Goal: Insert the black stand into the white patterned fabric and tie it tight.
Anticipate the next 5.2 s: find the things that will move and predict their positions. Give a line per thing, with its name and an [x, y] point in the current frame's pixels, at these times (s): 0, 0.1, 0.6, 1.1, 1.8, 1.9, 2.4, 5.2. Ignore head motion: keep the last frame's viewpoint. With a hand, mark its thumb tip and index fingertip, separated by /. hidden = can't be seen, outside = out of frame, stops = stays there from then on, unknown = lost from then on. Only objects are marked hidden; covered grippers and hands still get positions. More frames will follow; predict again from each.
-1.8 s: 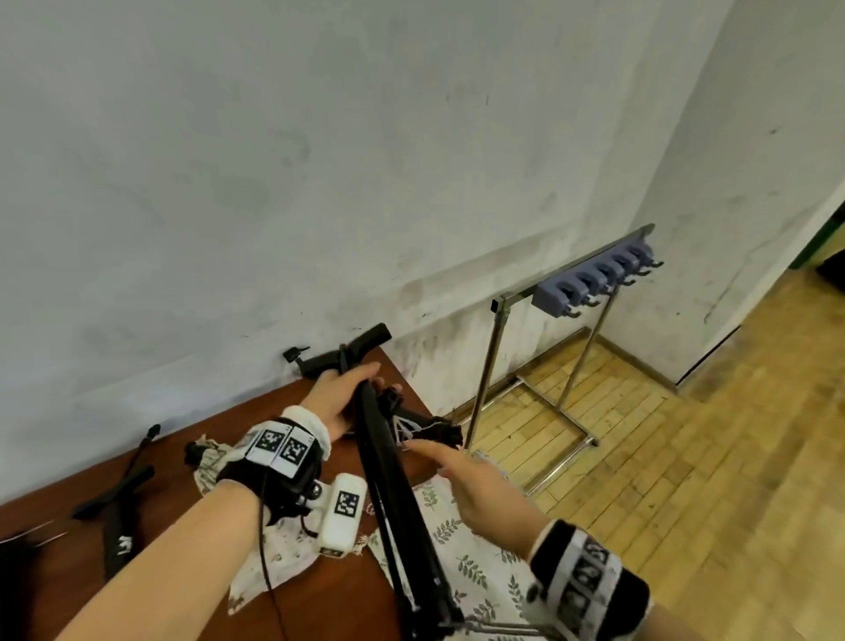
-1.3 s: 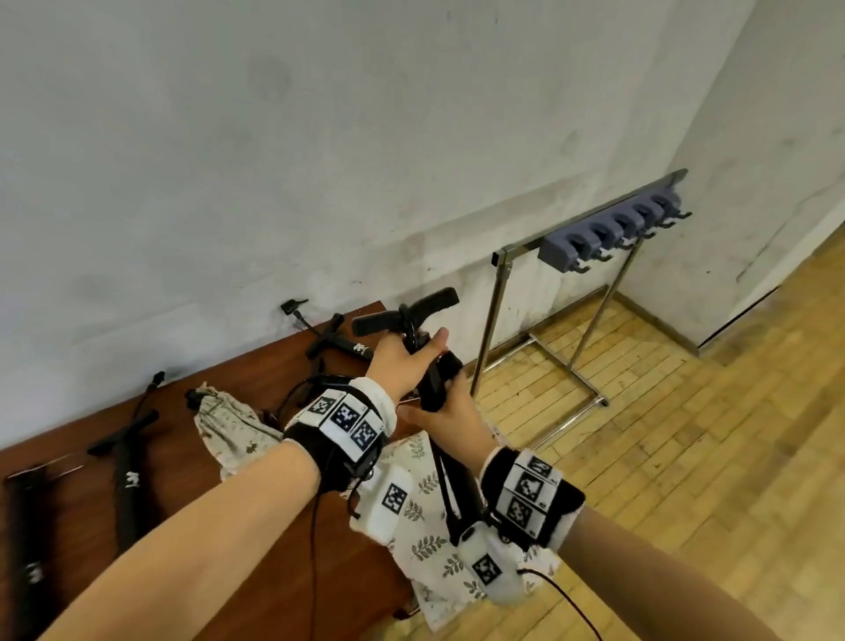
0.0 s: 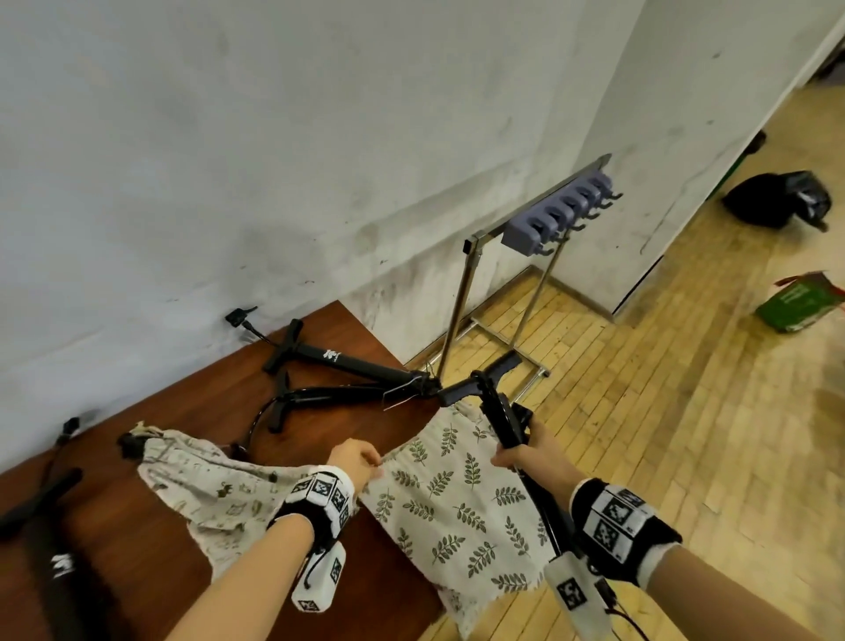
black pump stand with T-handle: [526, 460] [518, 460] [470, 441] [366, 548] [408, 608] [410, 608] [372, 589] [344, 460]
white leaf-print drawstring bag: [456, 509] [452, 508] [382, 470] [334, 480] [345, 503] [337, 503] [335, 504] [342, 565]
left hand: [381, 471]/[385, 468] [382, 458]/[394, 461] [381, 354]/[380, 369] [293, 523]/[288, 530] [273, 506]/[307, 490] [270, 504]/[299, 478] [249, 493]/[291, 458] [397, 486]/[359, 474]
right hand: [490, 460]/[502, 423] [480, 462]/[490, 429] [431, 427]/[413, 371] [382, 599]/[348, 523] [368, 632]/[324, 611] [368, 625]/[357, 631] [335, 601]/[322, 592] [355, 482]/[338, 484]

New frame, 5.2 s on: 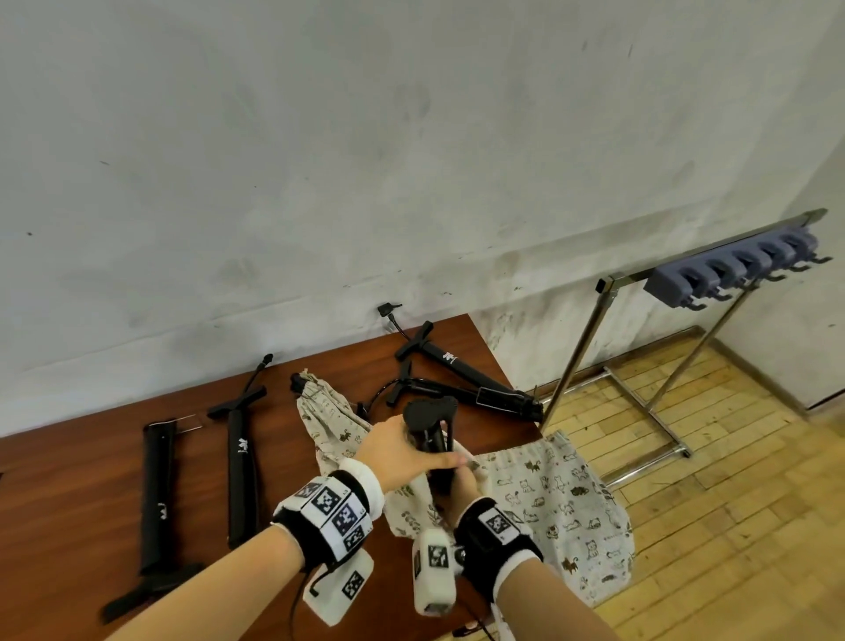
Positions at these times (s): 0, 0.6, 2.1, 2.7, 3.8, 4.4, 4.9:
black pump stand with T-handle: [434, 436] [416, 412] [422, 430] [393, 426] [388, 427] [372, 411] [304, 351]
white leaf-print drawstring bag: [412, 505] [424, 484] [399, 514] [373, 496] [335, 491] [326, 482] [275, 484]
left hand: [468, 461]/[442, 446] [430, 437]/[417, 432] [422, 464]/[413, 454] [375, 445]/[383, 398] [359, 381]/[356, 387] [326, 415]/[358, 361] [326, 432]/[332, 413]
right hand: [439, 462]/[426, 460] [487, 427]/[459, 387] [442, 372]/[422, 355] [382, 400]/[381, 392] [376, 406]/[374, 404] [366, 372]/[358, 375] [290, 309]/[289, 296]

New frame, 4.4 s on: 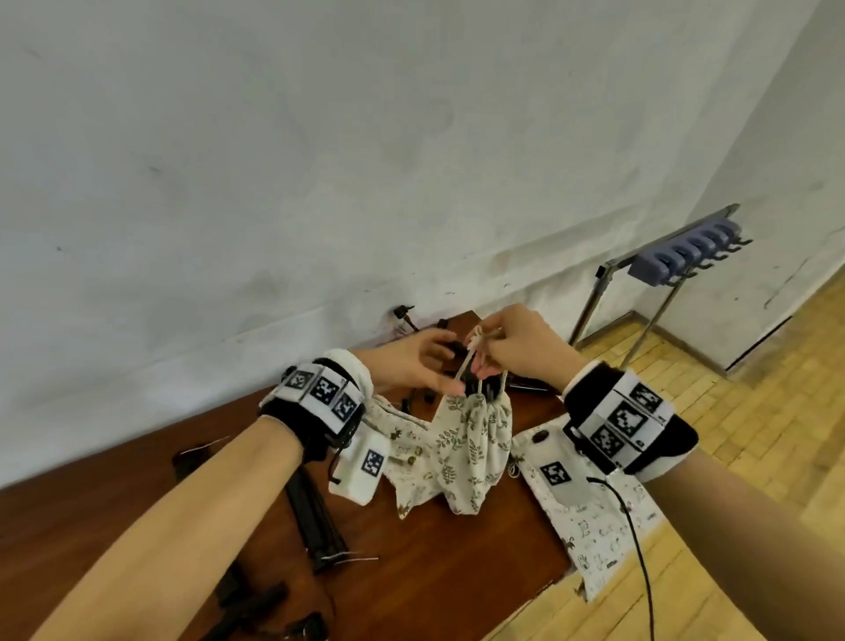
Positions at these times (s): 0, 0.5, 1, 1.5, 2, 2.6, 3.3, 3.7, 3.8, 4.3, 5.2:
black pump stand with T-handle: [483, 385] [403, 340] [379, 364] [384, 379] stops
white leaf-print drawstring bag: [469, 449] [409, 465] [396, 473] [389, 479] [383, 498] stops
cream animal-print drawstring bag: [588, 509] [588, 509] [588, 509] [588, 509] [592, 473] [579, 467] [488, 404] [443, 426] [446, 431] [461, 427] [478, 423]
left hand: [471, 385]/[464, 342] [429, 414]/[425, 399] [401, 404]/[385, 411] [388, 407]/[360, 422] [359, 420]/[334, 428] [464, 379]/[463, 382] [490, 337]/[472, 361] [440, 363]/[441, 364] [447, 370]/[445, 371] [443, 349]/[442, 348] [443, 390]/[435, 385]
right hand: [486, 347]/[475, 351] [423, 294]/[412, 284] [463, 374]/[455, 370] [516, 406]/[506, 401] [538, 437]/[526, 436] [531, 394]/[542, 392] [506, 352]/[525, 382] [495, 393]/[489, 382] [467, 398]/[462, 384] [466, 397]/[465, 387] [511, 462]/[495, 402]

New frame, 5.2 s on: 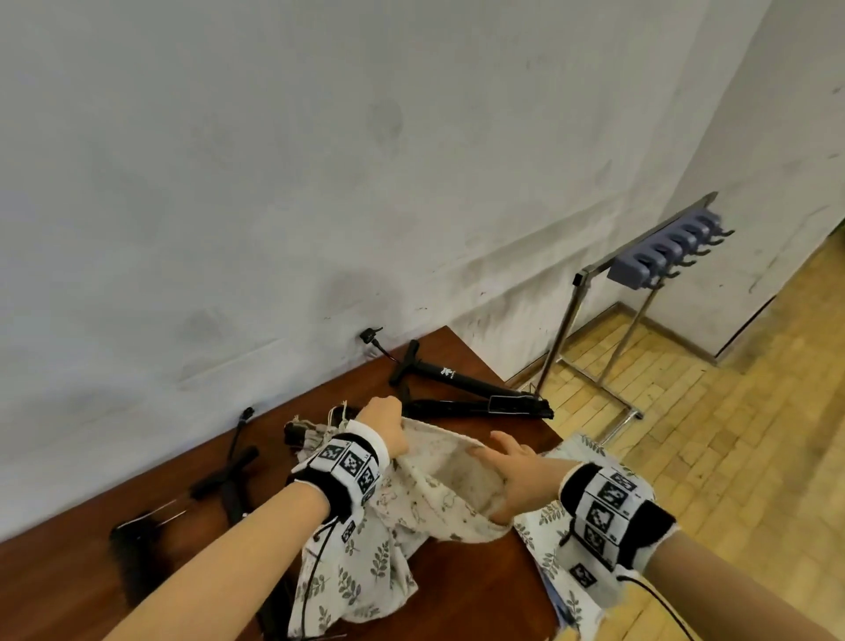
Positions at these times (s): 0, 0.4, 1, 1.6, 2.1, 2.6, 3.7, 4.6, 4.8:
cream animal-print drawstring bag: [442, 486] [449, 446] [448, 414] [449, 451] [449, 451] [449, 451] [430, 506] [452, 448] [415, 506]
black pump stand with T-handle: [465, 381] [465, 381] [457, 367] [514, 336] [468, 364] [471, 459] [544, 501] [519, 536] [518, 534]
left hand: [406, 438]/[397, 435] [405, 416]/[423, 409] [414, 387]/[433, 390] [409, 332]/[377, 296] [442, 362]/[446, 355] [456, 468]/[453, 423] [415, 416]/[428, 424] [410, 411]/[422, 422] [391, 419]/[419, 426]
right hand: [486, 520]/[467, 444] [477, 377]/[472, 353] [478, 387]/[472, 368] [534, 354]/[530, 337] [477, 418]/[478, 385] [451, 448]/[435, 413] [483, 454]/[488, 456] [443, 537]/[407, 480] [440, 522]/[412, 448]

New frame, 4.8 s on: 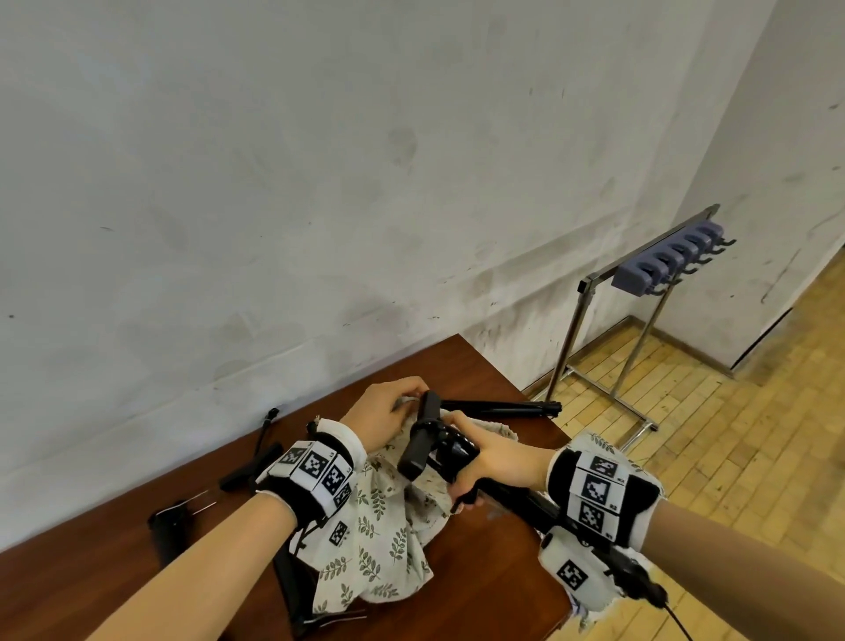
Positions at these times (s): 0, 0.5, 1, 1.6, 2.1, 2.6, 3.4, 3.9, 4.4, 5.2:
cream animal-print drawstring bag: [429, 482] [440, 484] [446, 459] [455, 413] [473, 427] [451, 485] [469, 493] [471, 501] [470, 529] [483, 504]
black pump stand with T-handle: [522, 502] [514, 524] [520, 536] [495, 541] [467, 495] [438, 438] [441, 418] [467, 415] [470, 445] [455, 431]
left hand: [407, 404]/[432, 408] [426, 411]/[437, 417] [430, 433]/[443, 430] [408, 446]/[427, 439] [440, 470]/[454, 434] [456, 445]/[452, 435] [472, 433]/[449, 433] [495, 427]/[466, 431] [485, 475]/[472, 466] [483, 452]/[461, 448]
right hand: [452, 492]/[426, 429] [448, 513]/[450, 528] [443, 479]/[443, 487] [462, 419]/[441, 433] [498, 415]/[487, 414] [470, 437]/[440, 447] [536, 479]/[532, 481] [524, 423]/[512, 420] [481, 495]/[489, 499] [562, 474]/[552, 448]

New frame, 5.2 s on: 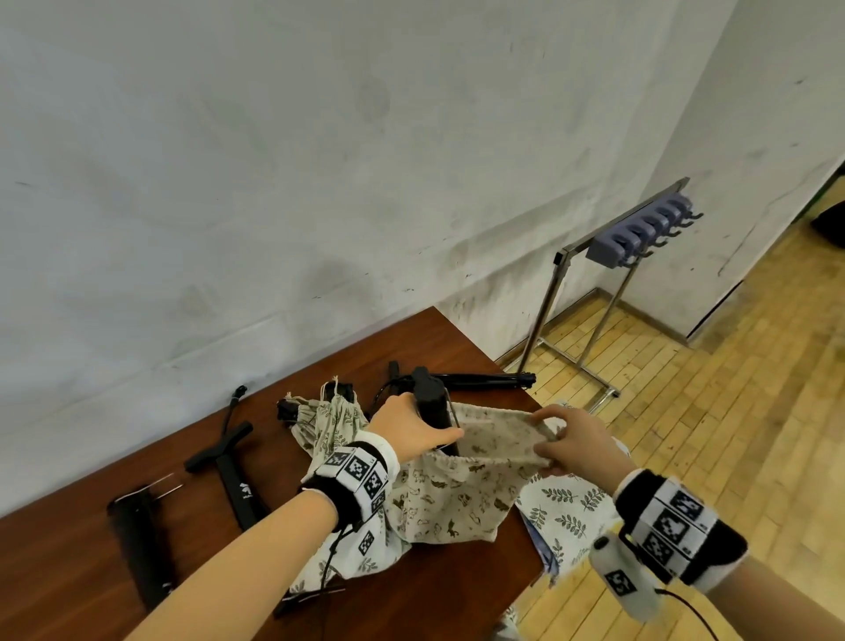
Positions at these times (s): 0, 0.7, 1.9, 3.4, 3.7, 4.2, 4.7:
cream animal-print drawstring bag: [462, 478] [463, 480] [462, 477] [448, 493] stops
black pump stand with T-handle: [434, 407] [440, 407] [443, 400] [465, 430] stops
left hand: [463, 428]/[440, 423] [474, 429]/[443, 414] [473, 425]/[444, 417] [415, 414]/[415, 424] [406, 406]/[415, 402] [457, 355]/[463, 345] [479, 414]/[473, 400]
right hand: [540, 447]/[530, 421] [554, 451]/[543, 441] [546, 400]/[530, 378] [454, 400]/[445, 391] [452, 401]/[443, 392] [435, 405]/[431, 404] [477, 379]/[454, 360]

